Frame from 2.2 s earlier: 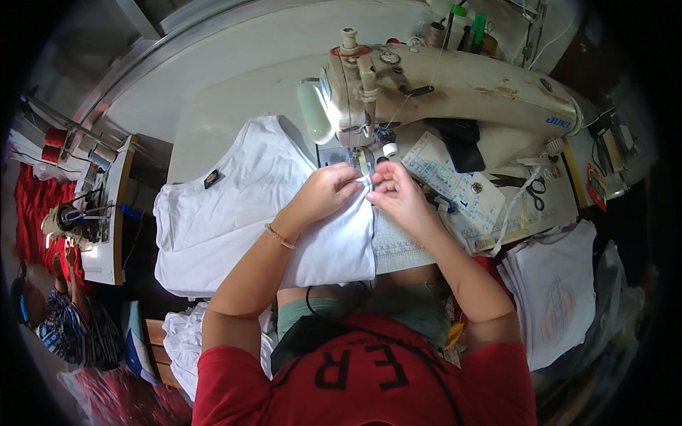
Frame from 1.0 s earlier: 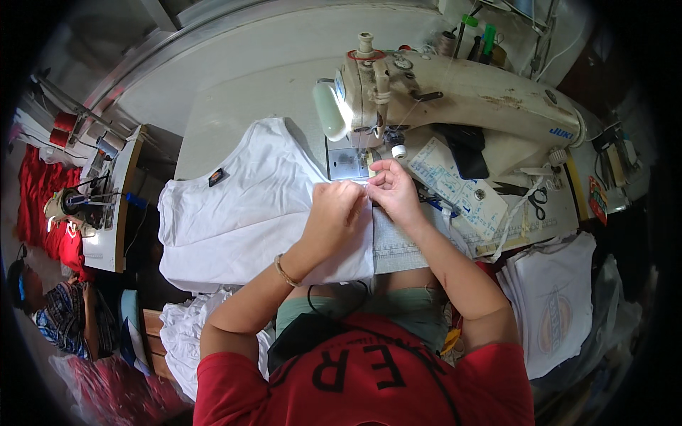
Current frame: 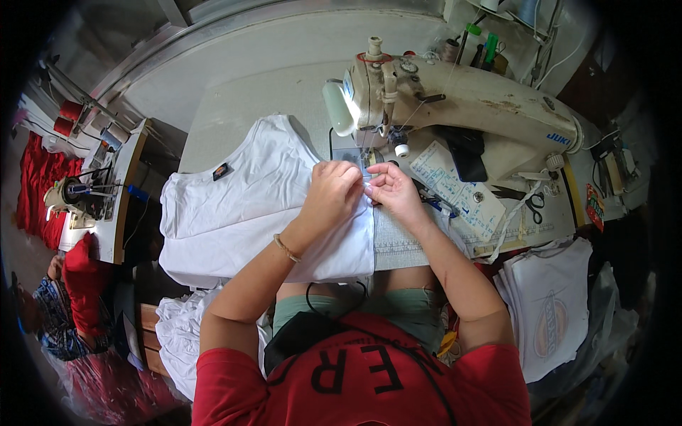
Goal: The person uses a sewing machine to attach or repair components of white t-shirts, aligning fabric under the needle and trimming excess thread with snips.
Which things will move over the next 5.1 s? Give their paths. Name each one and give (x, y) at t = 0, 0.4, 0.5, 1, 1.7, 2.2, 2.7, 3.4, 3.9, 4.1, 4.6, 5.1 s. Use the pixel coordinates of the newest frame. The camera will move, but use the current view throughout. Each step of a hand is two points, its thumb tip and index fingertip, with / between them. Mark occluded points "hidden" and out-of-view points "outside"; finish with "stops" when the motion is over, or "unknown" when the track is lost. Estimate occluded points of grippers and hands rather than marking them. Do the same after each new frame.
white sleeveless t-shirt: (266, 210) (267, 209) (269, 206) (270, 196) (270, 194) (270, 196) (269, 198) (265, 202) (265, 198) (261, 202) (261, 204) (262, 199)
left hand: (361, 184)/(356, 179) (362, 188)/(359, 185) (363, 186)/(360, 183) (361, 169)/(359, 166) (360, 163)/(357, 160) (367, 195)/(366, 170) (363, 194)/(367, 171) (356, 185)/(363, 167) (358, 183)/(364, 167) (351, 160)/(356, 152) (356, 158)/(353, 147) (329, 126)/(326, 123)
right hand: (367, 189)/(368, 171) (368, 187)/(371, 171) (369, 185)/(372, 170) (385, 193)/(373, 182) (383, 190)/(373, 178) (383, 189)/(373, 176) (511, 183)/(517, 167) (520, 194)/(530, 168) (539, 179)/(543, 163) (582, 117)/(589, 111) (580, 133)/(571, 130) (478, 155)/(479, 145)

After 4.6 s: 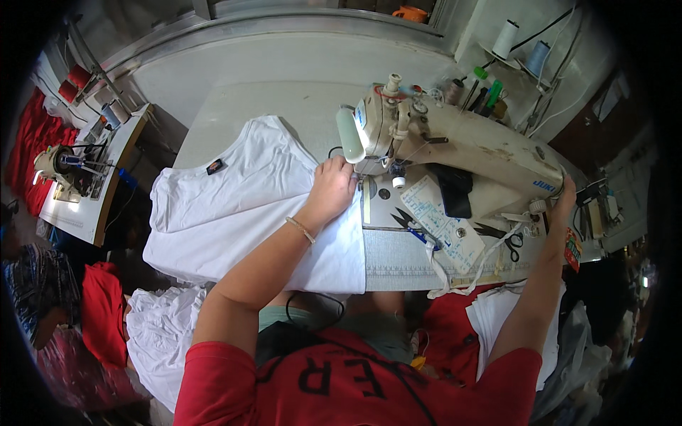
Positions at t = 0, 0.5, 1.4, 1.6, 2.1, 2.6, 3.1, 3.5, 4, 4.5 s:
white sleeveless t-shirt: (254, 211) (255, 206) (243, 216) (241, 224) (227, 230) stops
left hand: (352, 180)/(351, 169) (331, 146)/(329, 143) (345, 214)/(343, 205) (333, 228)/(329, 221) (310, 226)/(296, 220) (297, 222)/(284, 219) (310, 237)/(305, 230) (311, 228)/(308, 228) (290, 217)/(287, 215) (303, 255)/(302, 251)
right hand: (567, 181)/(560, 177) (468, 194)/(471, 184) (374, 184)/(375, 178) (356, 218)/(352, 205) (318, 235)/(304, 216) (317, 233)/(320, 220) (307, 233)/(314, 215) (311, 241)/(315, 214) (312, 235)/(311, 226) (313, 233)/(314, 230)

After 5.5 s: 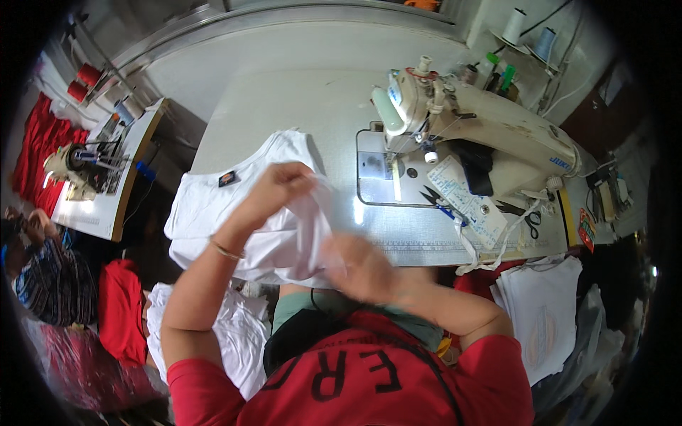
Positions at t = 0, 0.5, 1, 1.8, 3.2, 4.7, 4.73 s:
white sleeveless t-shirt: (254, 213) (249, 141) (275, 144) (279, 140) (286, 138) (279, 143) (280, 142)
left hand: (311, 181)/(312, 184) (353, 132)/(352, 123) (373, 173)/(377, 167) (375, 167)/(377, 163) (377, 175)/(375, 171) (376, 183)/(384, 176) (376, 183)/(384, 176)
right hand: (330, 271)/(325, 255) (297, 171)/(288, 159) (416, 185)/(411, 180) (394, 160)/(395, 149) (408, 184)/(397, 175) (413, 180)/(396, 175) (413, 180)/(395, 175)

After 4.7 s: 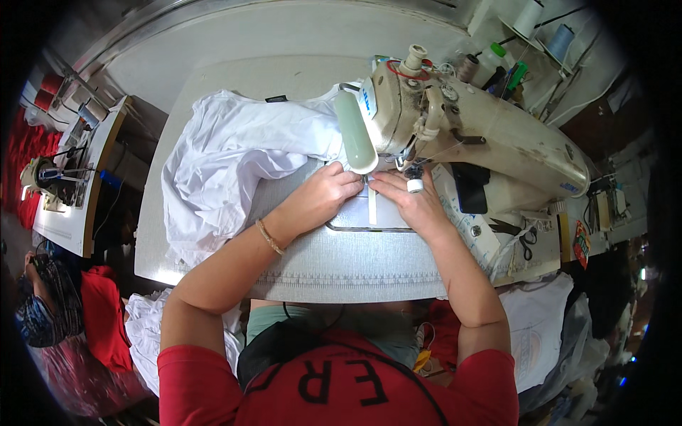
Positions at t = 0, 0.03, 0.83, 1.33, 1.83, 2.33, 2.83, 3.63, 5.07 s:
white sleeveless t-shirt: (234, 151) (235, 150) (236, 150) (236, 147) (235, 145) (236, 144) (232, 147) (221, 142) (220, 192)
left hand: (349, 197)/(359, 188) (349, 197)/(358, 188) (346, 187)/(358, 184) (345, 184)/(358, 181) (344, 182)/(358, 180) (352, 145)/(355, 136) (352, 163)/(354, 160) (346, 166)/(345, 165) (302, 289)/(307, 267)
right hand: (394, 192)/(373, 185) (394, 192)/(373, 185) (514, 229)/(516, 212) (518, 227)/(529, 206) (518, 227)/(524, 208) (385, 173)/(385, 171) (372, 153)/(375, 153) (377, 157)/(381, 151) (321, 259)/(316, 233)

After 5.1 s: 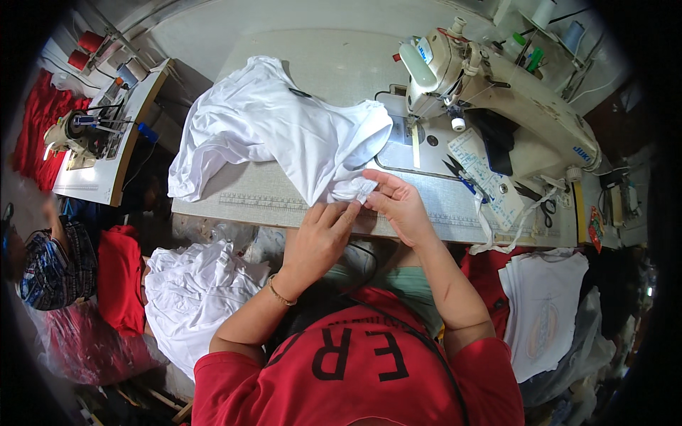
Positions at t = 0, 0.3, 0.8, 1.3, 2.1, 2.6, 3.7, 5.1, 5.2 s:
blue-handled thread snips: (465, 180) (465, 180) (465, 180) (465, 180) (465, 180) (471, 176) (385, 216) (458, 196) (458, 196)
left hand: (347, 227)/(356, 202) (353, 219)/(352, 202) (370, 203)/(370, 189) (364, 208)/(363, 202) (360, 216)/(358, 220) (362, 220)/(361, 215) (378, 226)/(376, 222) (335, 240)/(344, 230) (310, 257)/(318, 249)
right hand: (369, 196)/(364, 174) (372, 193)/(377, 173) (394, 208)/(406, 192) (413, 232)/(419, 220) (399, 224)/(396, 214) (476, 185)/(475, 171) (388, 225)/(399, 223) (397, 148)/(403, 130) (379, 135)/(388, 118)

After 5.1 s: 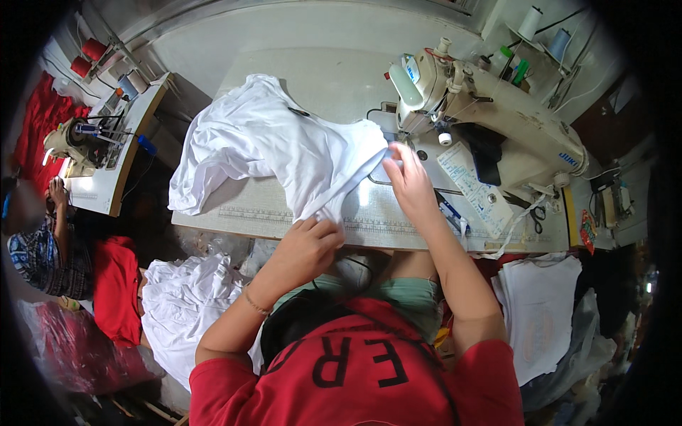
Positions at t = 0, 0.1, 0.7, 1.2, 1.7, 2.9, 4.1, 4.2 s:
white sleeveless t-shirt: (275, 145) (273, 151) (299, 142) stops
left hand: (331, 252)/(339, 242) (307, 268)/(314, 261) (312, 184)/(316, 154) (395, 203)/(391, 195) (388, 209)/(386, 202) (389, 205)/(386, 199) (388, 202)/(385, 198) (386, 198)/(383, 194)
right hand: (389, 163)/(394, 146) (371, 151)/(381, 135) (389, 209)/(397, 178) (389, 209)/(410, 178) (393, 206)/(389, 196) (398, 201)/(390, 199) stops

